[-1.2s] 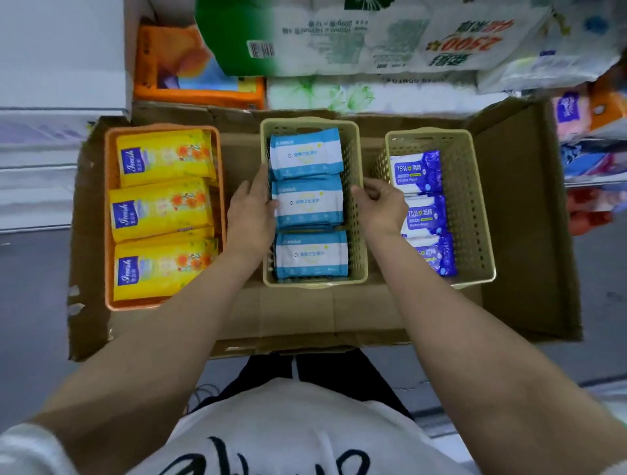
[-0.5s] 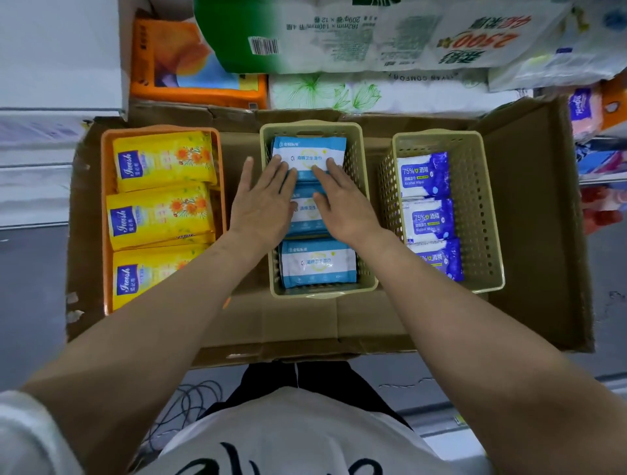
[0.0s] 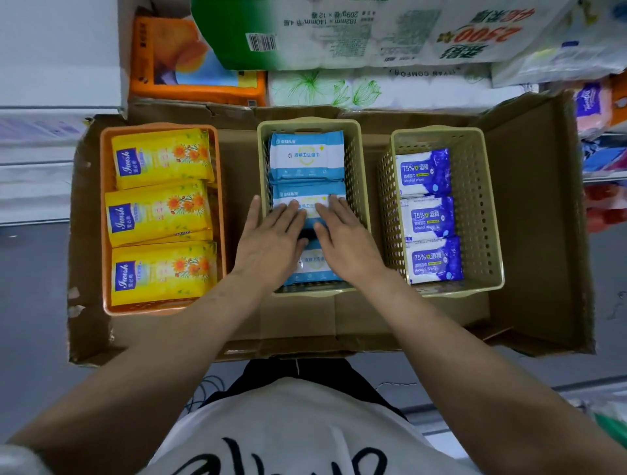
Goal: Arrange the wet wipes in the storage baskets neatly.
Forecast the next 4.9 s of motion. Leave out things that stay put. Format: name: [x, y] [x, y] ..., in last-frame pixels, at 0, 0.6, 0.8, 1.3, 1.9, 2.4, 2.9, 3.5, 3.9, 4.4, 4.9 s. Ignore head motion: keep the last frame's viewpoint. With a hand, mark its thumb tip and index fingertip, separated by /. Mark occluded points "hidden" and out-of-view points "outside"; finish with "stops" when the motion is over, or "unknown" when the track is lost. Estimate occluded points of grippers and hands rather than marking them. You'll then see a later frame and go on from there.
left hand: [303, 238]/[299, 209] [309, 268]/[304, 242] [312, 273]/[306, 254] [307, 254]/[295, 226] [311, 231]/[299, 203] [304, 208]/[295, 176] [294, 210]/[294, 174] [135, 248]/[133, 212] [129, 214]/[122, 174] [125, 219]/[118, 182] [134, 266]/[122, 223]
right hand: [318, 223]/[322, 200] [327, 249]/[327, 236] [320, 260]/[318, 247] [327, 235]/[328, 209] [311, 208]/[316, 202] [312, 192]/[318, 178] [312, 187]/[320, 167] [163, 233]/[168, 201] [165, 191]/[176, 156] [160, 207]/[176, 165] [165, 248]/[167, 200]

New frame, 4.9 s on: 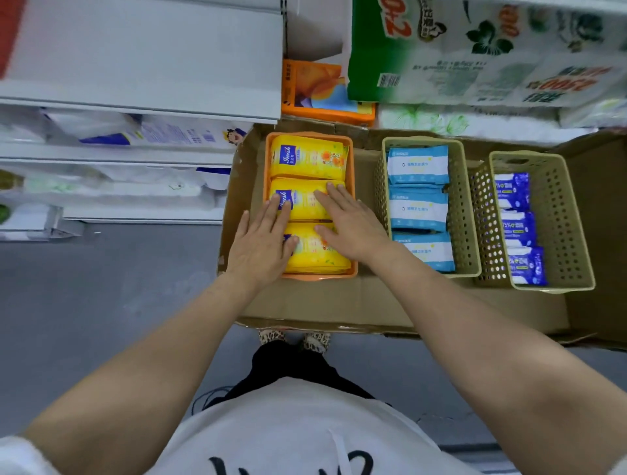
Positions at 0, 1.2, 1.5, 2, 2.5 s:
left hand: [293, 235]/[285, 202] [296, 235]/[273, 199] [296, 235]/[273, 199] [353, 203]/[339, 166] [410, 191]/[406, 160]
right hand: [316, 225]/[318, 188] [346, 214]/[356, 198] [344, 213]/[355, 199] [414, 176]/[421, 171] [420, 178]/[424, 164]

